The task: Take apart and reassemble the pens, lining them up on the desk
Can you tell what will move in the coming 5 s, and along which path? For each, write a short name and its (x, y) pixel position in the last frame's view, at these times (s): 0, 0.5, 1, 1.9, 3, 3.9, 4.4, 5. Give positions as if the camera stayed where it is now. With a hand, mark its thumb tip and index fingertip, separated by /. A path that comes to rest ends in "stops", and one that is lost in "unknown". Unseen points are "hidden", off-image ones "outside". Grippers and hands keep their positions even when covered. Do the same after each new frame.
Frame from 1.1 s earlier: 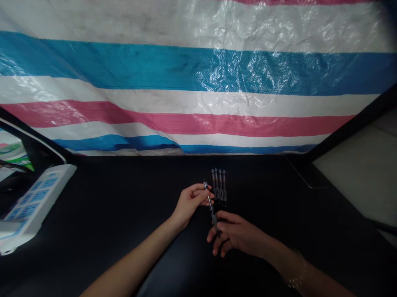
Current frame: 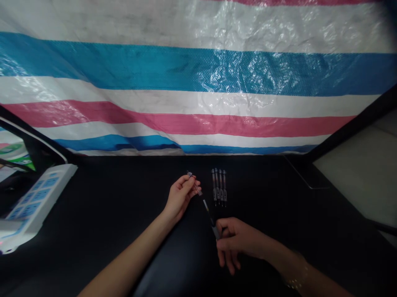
clear gel pen with grey grip: (208, 210) (210, 208) (212, 210) (210, 204) (207, 209) (206, 208) (206, 207) (202, 196)
left hand: (196, 178)/(195, 179) (208, 189)/(204, 190) (212, 194)/(208, 195) (210, 191)/(205, 193) (210, 192)/(205, 181) (208, 189)/(202, 181) (207, 189)/(201, 180) (204, 183)/(199, 171)
right hand: (215, 247)/(218, 239) (215, 240)/(219, 235) (217, 221)/(216, 233) (215, 221)/(217, 226) (217, 215)/(214, 221) (217, 216)/(214, 222) (217, 217)/(214, 222) (225, 206)/(217, 202)

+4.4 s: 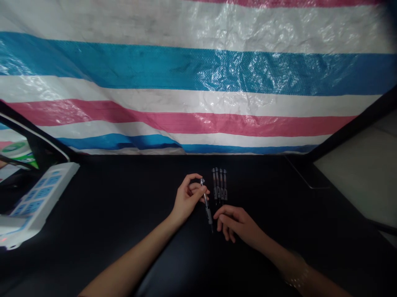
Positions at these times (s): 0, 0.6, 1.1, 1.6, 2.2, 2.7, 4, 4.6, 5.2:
clear gel pen with grey grip: (207, 205) (202, 194) (209, 194) (209, 191) (211, 187) stops
clear gel pen with grey grip: (215, 185) (215, 185) (213, 183) (223, 191) (209, 198) (211, 204) (211, 208) stops
left hand: (208, 187)/(202, 178) (205, 182)/(200, 169) (209, 206)/(215, 197) (212, 213)/(216, 198) (200, 178)/(205, 182) (206, 183)/(210, 190) stops
right hand: (217, 215)/(214, 220) (225, 203)/(217, 200) (217, 205)/(212, 204) (237, 200)/(232, 199) (225, 220)/(222, 211) (215, 220)/(215, 239) (216, 221)/(217, 226) (216, 222)/(217, 226) (215, 231)/(213, 230)

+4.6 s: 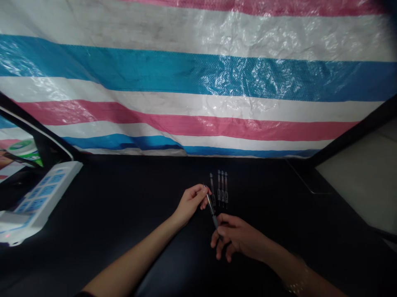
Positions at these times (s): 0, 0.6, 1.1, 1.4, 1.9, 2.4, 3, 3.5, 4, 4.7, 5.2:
left hand: (210, 187)/(210, 195) (209, 187)/(210, 194) (195, 176)/(198, 183) (198, 178)/(200, 185) (205, 185)/(207, 191) (207, 188)/(208, 194) (205, 188)/(207, 194) (203, 187)/(205, 193) (204, 189)/(208, 193) stops
right hand: (217, 225)/(218, 229) (215, 234)/(214, 234) (216, 250)/(218, 239) (216, 251)/(219, 239) (215, 239)/(221, 232) (217, 222)/(222, 227) (217, 223)/(223, 226) (215, 223)/(220, 226) (219, 219)/(224, 219) (221, 216)/(221, 221) (219, 217)/(217, 225)

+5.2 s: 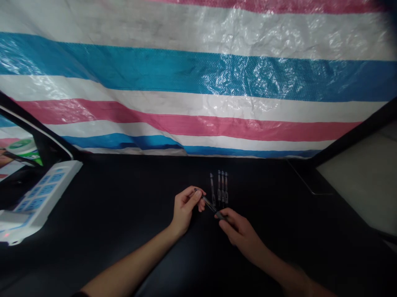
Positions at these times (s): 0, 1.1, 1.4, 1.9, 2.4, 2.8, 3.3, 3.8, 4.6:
clear gel pen with grey grip: (212, 207) (211, 208) (211, 206) (213, 210) (213, 206) (211, 207) (211, 208) (210, 208) (206, 199)
left hand: (202, 191)/(205, 195) (199, 191)/(204, 195) (201, 190)/(203, 195) (203, 192)/(206, 197) (207, 193)/(211, 195) (211, 196)/(207, 177) (213, 196)/(206, 177) (212, 196)/(207, 180) (207, 188)/(202, 174)

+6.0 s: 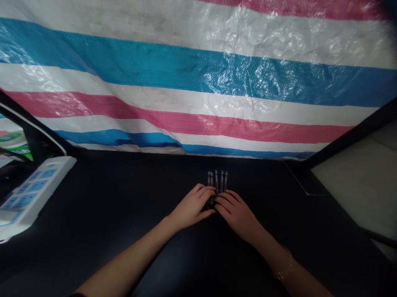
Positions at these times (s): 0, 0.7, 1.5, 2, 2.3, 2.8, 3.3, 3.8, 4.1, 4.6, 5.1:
clear gel pen with grey grip: (217, 186) (221, 192) (211, 203) (211, 207) (211, 206) (209, 209) (209, 210) (209, 210) (209, 210) (209, 212) (206, 212)
left hand: (215, 211)/(219, 197) (215, 211)/(217, 192) (201, 182)/(205, 183) (206, 189)/(208, 192) (208, 190)/(208, 194) (208, 189)/(207, 193) (208, 189)/(207, 193) (208, 188)/(207, 193) (209, 190)/(206, 196) (208, 191)/(206, 196) (193, 176)/(194, 182)
right hand: (219, 208)/(214, 208) (228, 207)/(221, 208) (226, 225)/(226, 219) (215, 221)/(213, 234) (212, 226)/(219, 232) (213, 226)/(215, 230) (214, 226)/(213, 230) (214, 229)/(210, 230) (212, 240)/(216, 235) (212, 241)/(214, 240) (212, 252)/(216, 241)

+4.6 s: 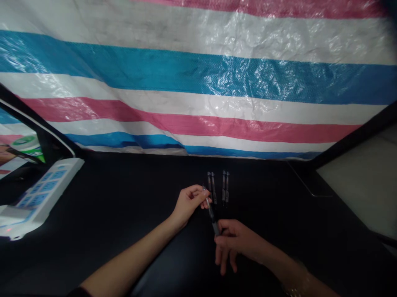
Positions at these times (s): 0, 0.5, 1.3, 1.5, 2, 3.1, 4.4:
left hand: (210, 191)/(208, 196) (195, 177)/(196, 182) (207, 188)/(205, 194) (205, 187)/(204, 194) stops
right hand: (213, 240)/(216, 239) (214, 252)/(218, 241) (213, 243)/(220, 235) (213, 239)/(221, 232) (213, 241)/(223, 233) (215, 221)/(217, 230) (217, 219)/(216, 237)

